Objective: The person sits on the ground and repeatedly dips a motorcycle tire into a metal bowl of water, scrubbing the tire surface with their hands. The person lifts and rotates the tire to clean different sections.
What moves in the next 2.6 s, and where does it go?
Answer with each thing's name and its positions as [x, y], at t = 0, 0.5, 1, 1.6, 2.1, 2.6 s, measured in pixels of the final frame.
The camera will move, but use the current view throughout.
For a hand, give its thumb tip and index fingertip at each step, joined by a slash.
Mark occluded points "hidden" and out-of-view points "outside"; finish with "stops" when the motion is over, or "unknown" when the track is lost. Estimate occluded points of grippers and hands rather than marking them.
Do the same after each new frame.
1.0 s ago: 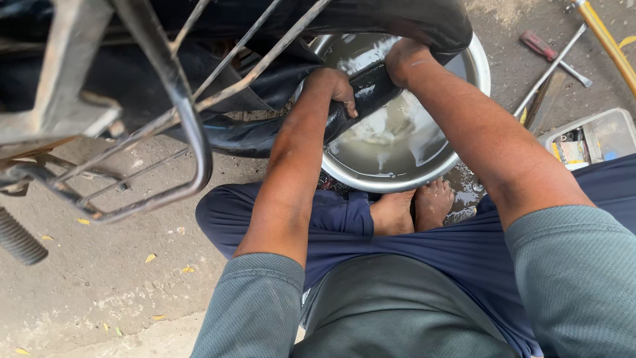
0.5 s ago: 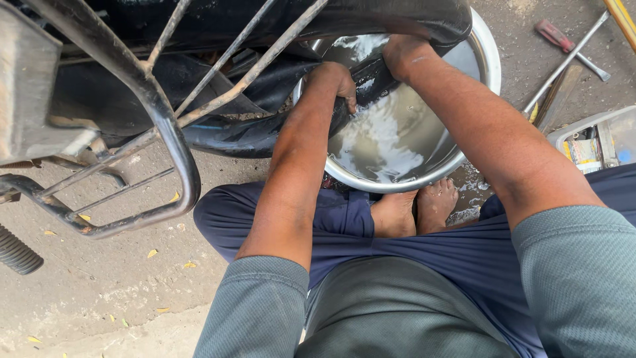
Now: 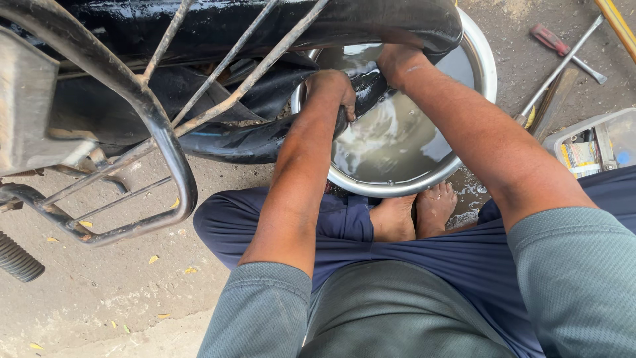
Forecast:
black rubber inner tube: [366, 89] [365, 86] [380, 86] [380, 166] [22, 205] outside
left hand: [350, 119]/[333, 105] [351, 117]/[337, 100] [363, 135]/[349, 85] [303, 231]/[295, 147] [160, 269]/[38, 173] [146, 215]/[37, 264]
right hand: [395, 74]/[388, 62] [391, 68]/[383, 59] [423, 82]/[421, 68] [481, 198]/[500, 105] [40, 152]/outside [33, 148]/outside

